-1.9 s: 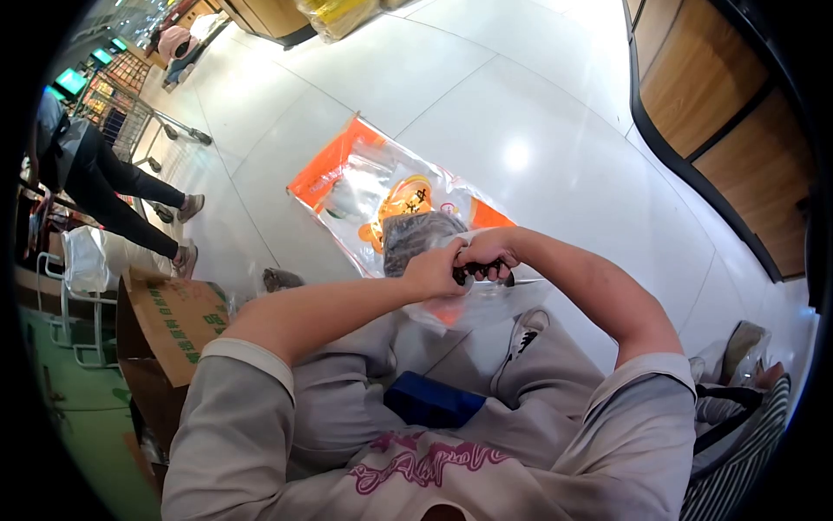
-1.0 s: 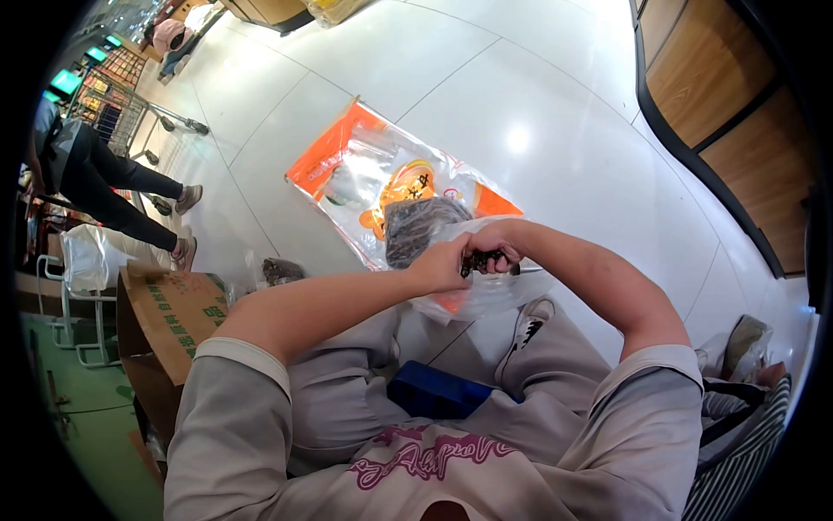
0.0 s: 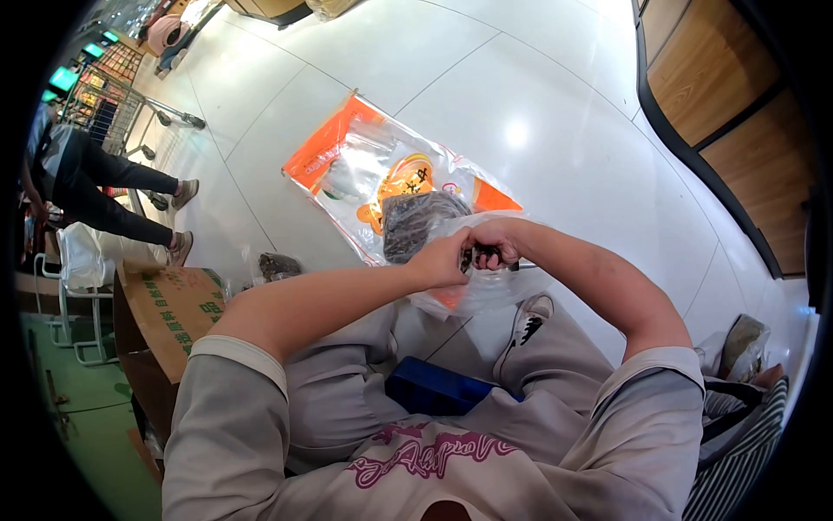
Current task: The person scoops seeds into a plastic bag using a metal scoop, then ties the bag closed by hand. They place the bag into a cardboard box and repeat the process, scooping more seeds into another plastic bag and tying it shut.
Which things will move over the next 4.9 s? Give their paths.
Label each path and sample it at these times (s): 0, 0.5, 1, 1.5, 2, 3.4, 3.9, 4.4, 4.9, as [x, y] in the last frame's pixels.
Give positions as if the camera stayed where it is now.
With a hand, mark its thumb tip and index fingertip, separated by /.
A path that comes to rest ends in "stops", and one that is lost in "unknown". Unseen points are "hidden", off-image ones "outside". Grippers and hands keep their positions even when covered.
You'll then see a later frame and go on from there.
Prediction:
small clear zip bag of seeds: [466, 262] [464, 262] [464, 257] [458, 256] hidden [444, 252] [441, 257] stops
large translucent plastic bag of seeds: [487, 290] [487, 290] [487, 290] [487, 290] [487, 290] [487, 290] [475, 270] [470, 259] [470, 259]
metal scoop: [513, 266] [513, 266] [513, 266] [513, 266] [513, 266] [490, 264] [478, 243] [451, 169] [439, 186]
left hand: [466, 274]/[472, 239] [466, 274]/[471, 241] [464, 277]/[471, 233] [461, 275]/[458, 220] [460, 274]/[456, 232] [427, 259]/[442, 227] [424, 268]/[429, 260] [415, 273]/[425, 258] [418, 273]/[429, 256]
right hand: [468, 252]/[468, 257] [472, 257]/[460, 257] [473, 237]/[474, 246] [464, 209]/[459, 222] [448, 216]/[446, 224] [524, 275]/[525, 270] [508, 257]/[495, 240] [502, 182]/[502, 178] [465, 199]/[467, 195]

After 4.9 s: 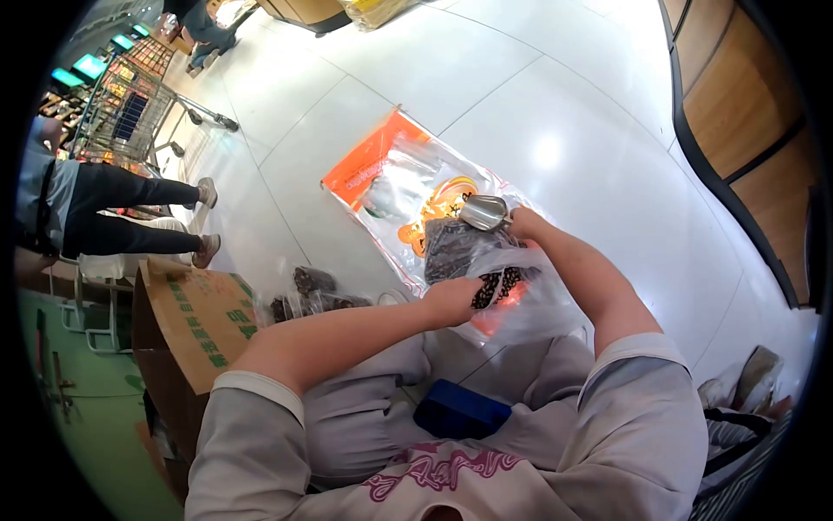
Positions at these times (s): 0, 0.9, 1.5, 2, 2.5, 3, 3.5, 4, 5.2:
small clear zip bag of seeds: [485, 290] [464, 306] [431, 248] [446, 272] [453, 286] [487, 306] [505, 299] [521, 301] [509, 294]
left hand: [466, 302]/[477, 286] [429, 331]/[461, 258] [405, 259]/[421, 206] [421, 287]/[442, 240] [430, 300]/[449, 260] [462, 318]/[481, 283] [480, 316]/[486, 285] [502, 317]/[504, 309] [513, 306]/[509, 303]
right hand: [511, 227]/[511, 223] [515, 294]/[515, 291] [478, 295]/[490, 261] [473, 294]/[480, 282] [484, 276]/[487, 271] [507, 286]/[502, 279] [536, 282]/[553, 289] [517, 265]/[528, 280] [514, 285]/[517, 294]

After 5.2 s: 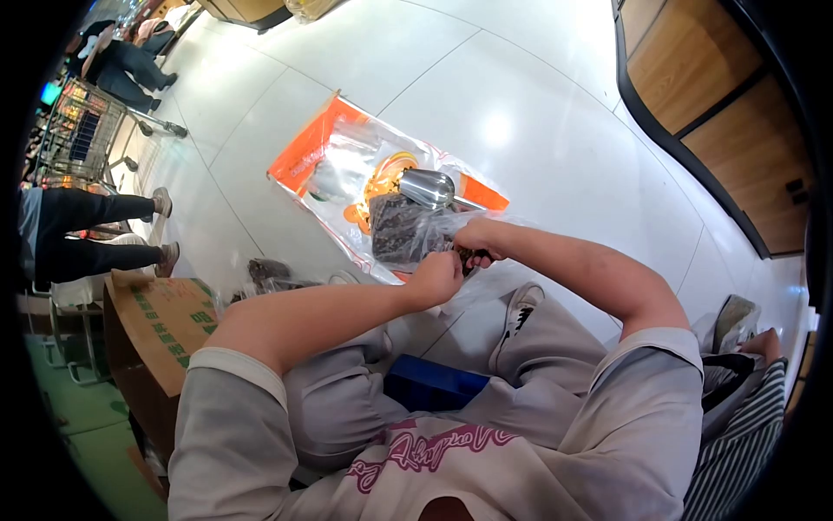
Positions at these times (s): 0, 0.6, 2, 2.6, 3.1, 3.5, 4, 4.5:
small clear zip bag of seeds: [453, 255] [449, 254] [438, 261] [363, 244] [343, 239] [353, 228] [358, 234] [406, 242]
large translucent plastic bag of seeds: [476, 274] [476, 274] [481, 262] [464, 254] [445, 238] [462, 251] [476, 258] [478, 281]
left hand: [459, 267]/[455, 266] [460, 267]/[455, 267] [418, 258]/[417, 264] [332, 252]/[339, 255] [319, 253]/[324, 255] [329, 243]/[331, 249] [337, 249]/[341, 252] [378, 252]/[383, 253]
right hand: [457, 246]/[461, 255] [455, 241]/[459, 249] [495, 231]/[498, 245] [434, 244]/[430, 236] [380, 233]/[376, 225] [409, 258]/[404, 249] [433, 267]/[429, 261] [447, 253]/[448, 252]

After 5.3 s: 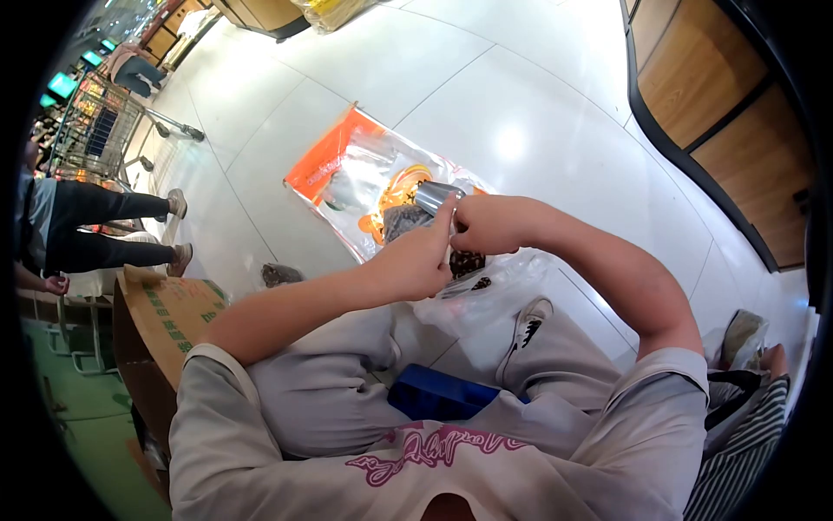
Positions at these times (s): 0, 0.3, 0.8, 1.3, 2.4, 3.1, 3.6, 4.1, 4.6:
small clear zip bag of seeds: [463, 263] [460, 262] [457, 275] [458, 275] [462, 277] [438, 283] [377, 298] [392, 256] [401, 259]
large translucent plastic bag of seeds: [488, 290] [488, 290] [488, 290] [488, 290] [488, 290] [488, 290] [471, 271] [479, 280] [479, 280]
left hand: [438, 265]/[446, 201] [441, 261]/[441, 198] [446, 267]/[457, 219] [449, 275]/[459, 234] [447, 271]/[459, 239] [416, 280]/[429, 256] [350, 287]/[368, 276] [355, 259]/[364, 250] [367, 257]/[378, 249]
right hand: [455, 236]/[474, 242] [464, 246]/[484, 243] [462, 258]/[472, 248] [469, 266]/[473, 256] [453, 249]/[459, 255] [456, 262]/[456, 271] [479, 295]/[477, 292] [453, 294]/[445, 275] [455, 295]/[449, 280]

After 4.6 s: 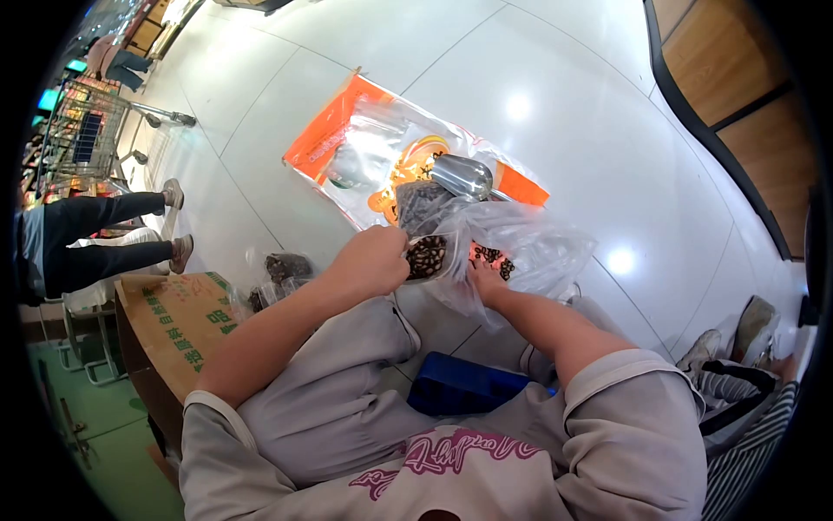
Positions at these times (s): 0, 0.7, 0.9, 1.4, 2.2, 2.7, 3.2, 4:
small clear zip bag of seeds: [427, 257] [446, 262] [463, 263] [502, 271] [500, 278] [499, 279] [498, 282] [474, 252]
left hand: [387, 258]/[398, 245] [407, 260]/[416, 245] [420, 264]/[431, 250] [467, 268]/[474, 261] [481, 271]/[490, 254] [481, 276]/[491, 264] [482, 278]/[494, 265] [442, 248]/[448, 227]
right hand: [479, 279]/[471, 262] [485, 257]/[491, 258] [501, 258]/[506, 258] [543, 261]/[547, 266] [502, 271]/[516, 277] [496, 261]/[510, 273] [501, 263]/[503, 274] [512, 202]/[521, 228]

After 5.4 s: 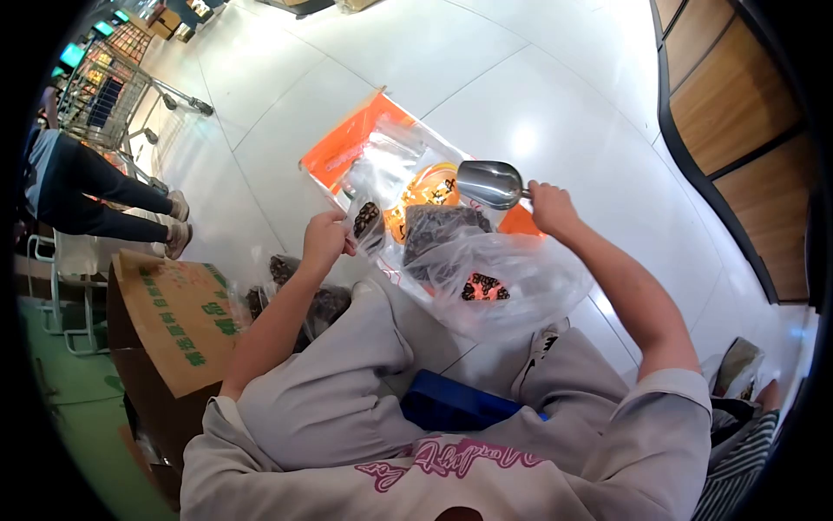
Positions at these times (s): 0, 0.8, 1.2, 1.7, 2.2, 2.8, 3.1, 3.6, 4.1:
small clear zip bag of seeds: [367, 223] [445, 315] [434, 294] [442, 259] [432, 249] [440, 241] [439, 242] [444, 256] [464, 267]
metal scoop: [491, 184] [476, 281] [466, 277] [470, 259] [469, 266] [469, 273] [468, 276] [496, 276] [522, 278]
left hand: [346, 225]/[348, 212] [385, 319]/[383, 281] [396, 279]/[401, 268] [393, 253]/[397, 241] [391, 248]/[396, 240] [399, 239]/[401, 228] [399, 235]/[400, 225] [405, 250]/[410, 235] [427, 253]/[432, 241]
right hand: [542, 205]/[539, 195] [494, 300]/[494, 293] [467, 285]/[473, 280] [472, 265]/[477, 260] [473, 277]/[477, 269] [465, 287]/[464, 283] [471, 289]/[469, 285] [532, 284]/[523, 270] [562, 281]/[552, 273]

